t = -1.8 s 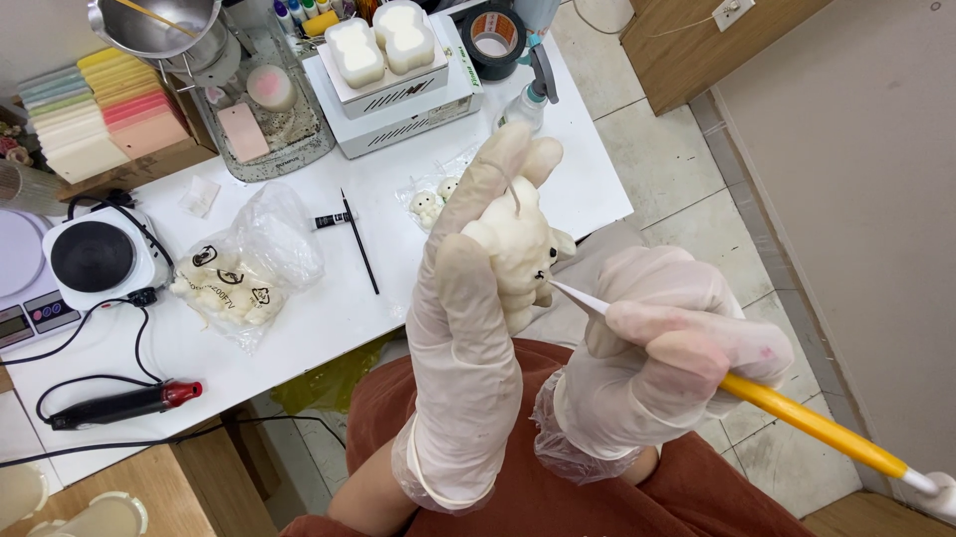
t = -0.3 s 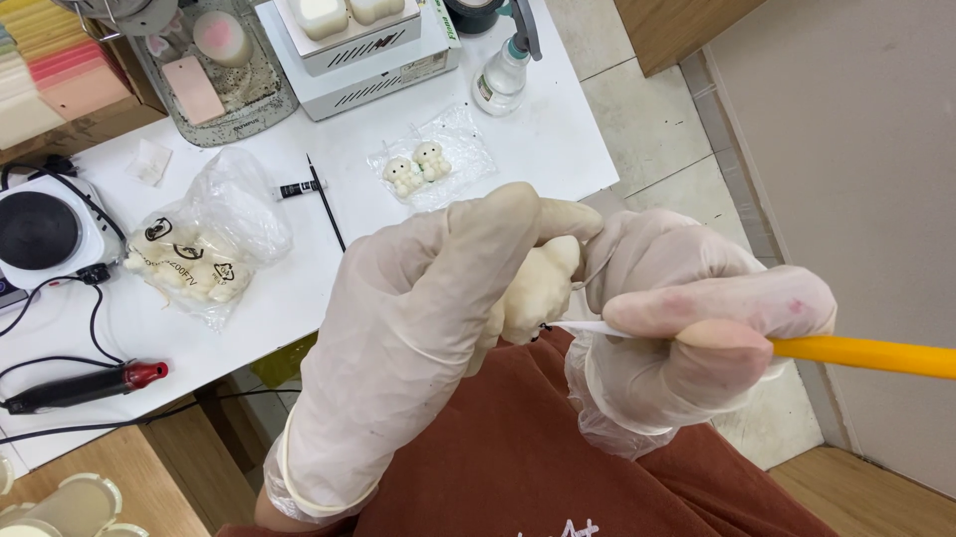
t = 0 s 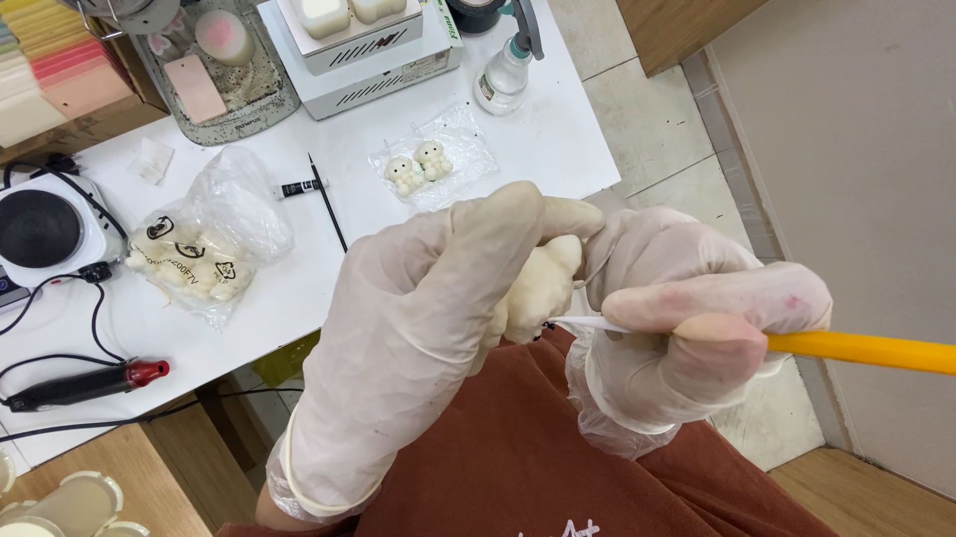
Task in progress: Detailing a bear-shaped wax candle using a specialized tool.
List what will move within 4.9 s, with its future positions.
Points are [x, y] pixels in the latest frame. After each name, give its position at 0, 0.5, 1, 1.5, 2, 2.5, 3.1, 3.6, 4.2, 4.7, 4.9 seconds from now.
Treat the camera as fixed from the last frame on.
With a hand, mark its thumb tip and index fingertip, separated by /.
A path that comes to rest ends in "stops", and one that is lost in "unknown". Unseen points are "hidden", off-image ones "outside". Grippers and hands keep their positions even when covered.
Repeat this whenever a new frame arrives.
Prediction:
white bear-shaped wax candle: [535, 291] [535, 293] [535, 298] [532, 301] [532, 304] [528, 308] [529, 304] [465, 135] [454, 110] [441, 107] [429, 100]
yellow sculpting tool with white tips: [792, 343] [784, 335] [772, 325] [769, 307] [763, 292] [754, 281] [764, 271] [746, 245] [559, 274] [579, 281] [601, 268]
left hand: [513, 190]/[579, 227] [515, 179]/[583, 224] [522, 192]/[583, 239] [534, 194]/[580, 262] [539, 191]/[530, 322] [544, 193]/[525, 327] [534, 184]/[567, 277] [395, 40]/[495, 45] [389, 75]/[452, 57] [379, 73]/[432, 36] [359, 81]/[385, 16]
right hand: [752, 346]/[676, 312] [747, 332]/[680, 305] [729, 335]/[630, 334] [664, 268]/[658, 305] [697, 289]/[625, 322] [688, 300]/[626, 323] [711, 284]/[636, 311] [703, 213]/[656, 255] [487, 239]/[479, 237] [501, 249]/[493, 246] [499, 221]/[492, 234]

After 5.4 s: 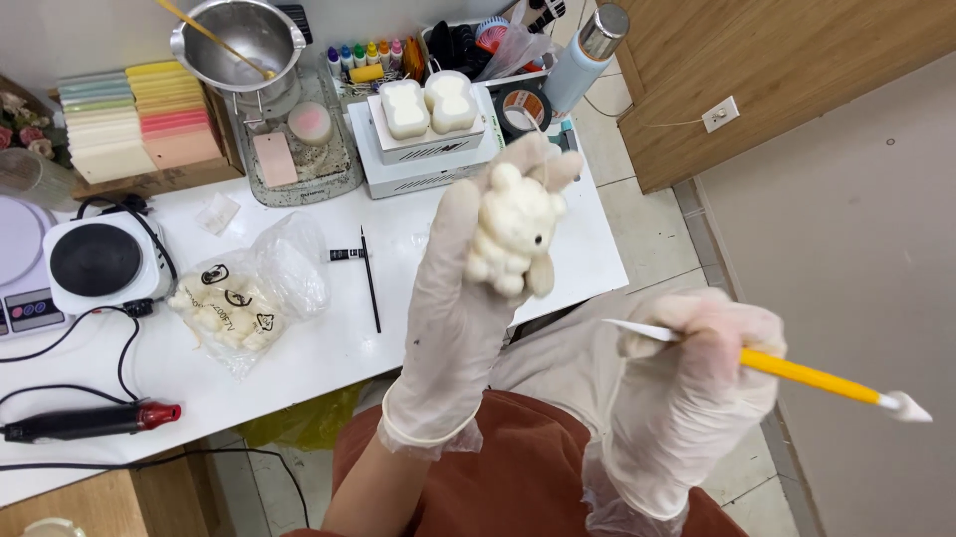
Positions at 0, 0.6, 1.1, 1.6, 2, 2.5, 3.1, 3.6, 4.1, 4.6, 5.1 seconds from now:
white bear-shaped wax candle: [512, 230] [615, 306] [640, 297] [642, 296] [632, 295] [604, 294] [525, 213] [568, 299] [571, 318] [564, 319] [561, 322]
yellow sculpting tool with white tips: [759, 361] [843, 396] [858, 407] [851, 399] [827, 390] [901, 381] [622, 469] [906, 384] [841, 398] [821, 404] [821, 402]
left hand: [446, 186]/[533, 149] [574, 213]/[643, 219] [609, 205]/[661, 216] [604, 228]/[662, 220] [593, 229]/[652, 220] [548, 182]/[639, 218] [458, 163]/[531, 132] [542, 157]/[625, 233] [551, 177]/[633, 266] [535, 186]/[624, 269] [537, 176]/[626, 269]
right hand: [706, 310]/[680, 332] [763, 324]/[757, 352] [765, 324]/[761, 361] [767, 324]/[758, 352] [739, 331]/[699, 354] [784, 340]/[764, 353] [523, 403]/[524, 384] [851, 320]/[801, 315] [743, 330]/[727, 348] [717, 350]/[668, 357] [678, 327]/[657, 349]

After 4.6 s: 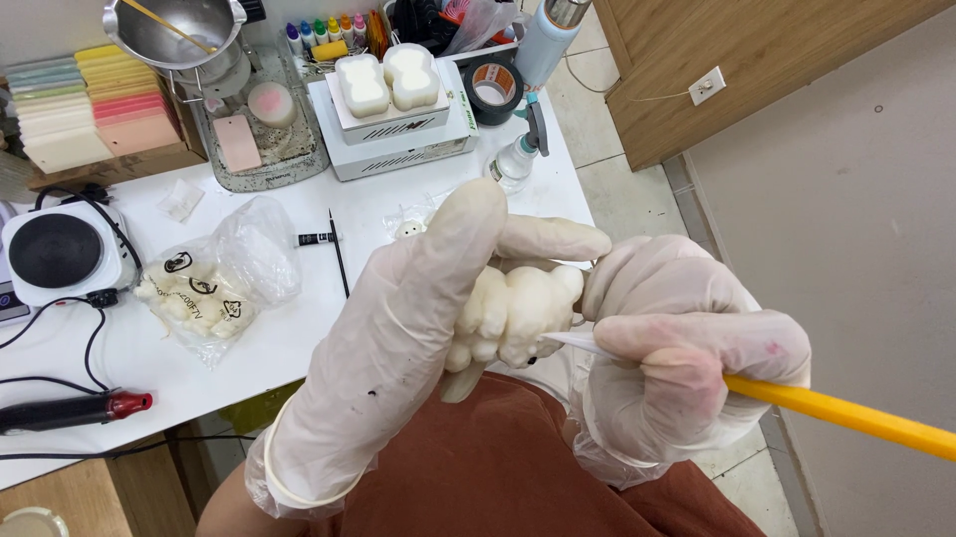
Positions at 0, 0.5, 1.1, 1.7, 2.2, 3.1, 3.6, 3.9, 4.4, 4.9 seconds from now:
white bear-shaped wax candle: [514, 315] [510, 318] [510, 319] [508, 322] [506, 322] [516, 204] [510, 218] [516, 226] [544, 241] [544, 248]
yellow sculpting tool with white tips: [777, 394] [778, 392] [772, 393] [775, 390] [774, 390] [661, 488] [781, 385] [780, 397] [778, 424] [769, 419]
left hand: [467, 178]/[582, 260] [466, 168]/[584, 260] [461, 175]/[581, 259] [458, 192]/[578, 263] [459, 192]/[580, 261] [533, 197]/[451, 62] [391, 211]/[448, 109] [361, 224]/[493, 125] [406, 240]/[496, 140] [422, 271]/[513, 163]
right hand: [671, 341]/[628, 349] [635, 318]/[618, 341] [636, 314]/[644, 345] [648, 333]/[625, 357] [634, 329]/[618, 349] [570, 490]/[535, 444] [741, 318]/[673, 317] [737, 321]/[684, 324] [719, 400]/[660, 337] [699, 384]/[653, 331]

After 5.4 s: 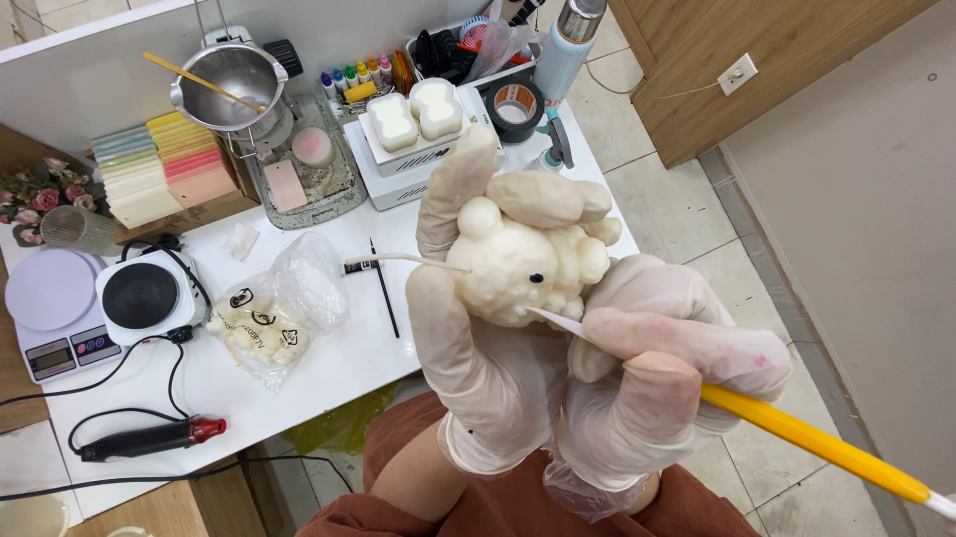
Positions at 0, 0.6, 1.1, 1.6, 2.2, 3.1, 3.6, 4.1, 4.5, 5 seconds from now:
yellow sculpting tool with white tips: [747, 410] [762, 392] [767, 384] [771, 378] [773, 371] [750, 359] stops
left hand: [405, 293]/[490, 192] [409, 297]/[495, 191] [414, 297]/[495, 187] [415, 293]/[497, 180] [420, 295]/[502, 179] [402, 273]/[481, 168] [413, 266]/[489, 173] [413, 266]/[489, 173] [411, 269]/[487, 168] [420, 278]/[493, 176]
right hand: [671, 378]/[638, 341] [686, 350]/[610, 341] [675, 325]/[620, 335] [677, 330]/[632, 329] [687, 334]/[633, 328] [668, 309]/[627, 316] [665, 299]/[631, 321] [676, 298]/[629, 321] [673, 295]/[627, 323] [666, 304]/[625, 325]

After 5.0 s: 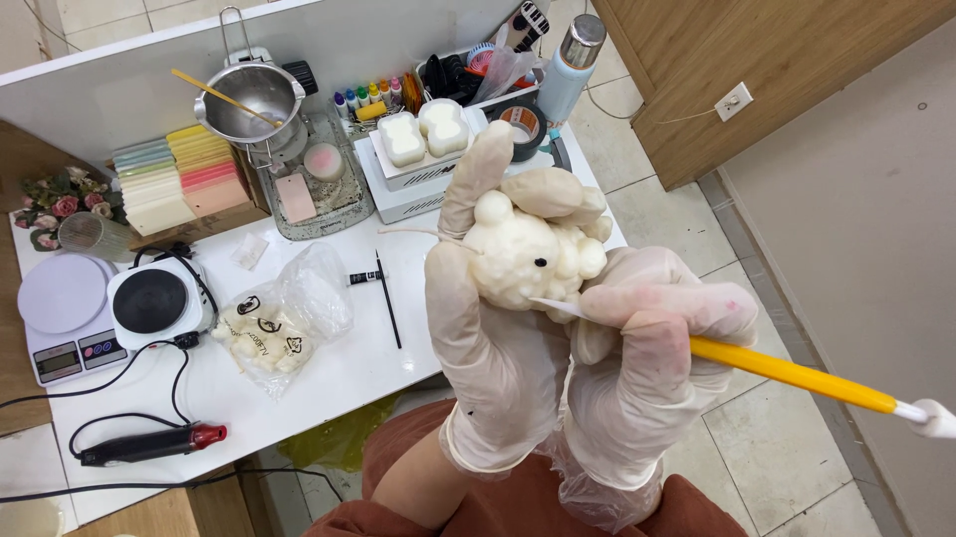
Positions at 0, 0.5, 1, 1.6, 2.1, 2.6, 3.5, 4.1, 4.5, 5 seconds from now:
white bear-shaped wax candle: [529, 258] [529, 256] [531, 254] [486, 213] [488, 223] [486, 231] [505, 259] stops
yellow sculpting tool with white tips: [739, 358] [742, 353] [741, 351] [627, 387] [624, 425] [689, 386] [700, 366] [703, 364] [705, 363] [699, 359]
left hand: [433, 278]/[501, 188] [425, 259]/[498, 178] [430, 259]/[498, 176] [402, 197]/[445, 126] [400, 201]/[454, 136] [395, 210]/[454, 139] [401, 246]/[475, 173] [400, 243]/[473, 167] [404, 242]/[477, 169] [404, 241]/[472, 150]
right hand: [659, 304]/[622, 326] [658, 291]/[624, 318] [647, 285]/[625, 314] [523, 348]/[521, 344] [534, 391]/[523, 373] [575, 337]/[569, 341] [622, 316]/[621, 320] [623, 321]/[623, 316] [624, 319]/[623, 322] [616, 305]/[616, 309]

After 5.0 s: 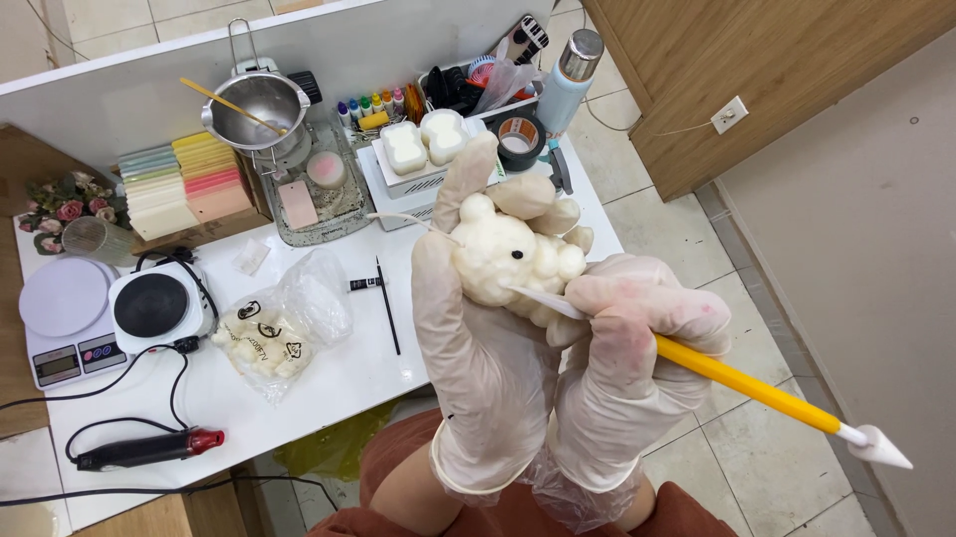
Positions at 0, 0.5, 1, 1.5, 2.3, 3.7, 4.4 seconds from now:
yellow sculpting tool with white tips: [699, 364] [706, 365] [711, 370] [710, 369] [711, 366] [757, 434] [692, 434]
left hand: [411, 244]/[478, 156] [413, 246]/[476, 157] [413, 243]/[476, 157] [413, 244]/[480, 157] [418, 244]/[483, 156] [374, 233]/[490, 166] [401, 252]/[484, 183]
right hand: [618, 309]/[618, 314] [625, 309]/[614, 310] [622, 305]/[612, 310] [624, 317]/[614, 313] [624, 309]/[615, 314] [728, 402]/[696, 369] [612, 363]/[583, 329]

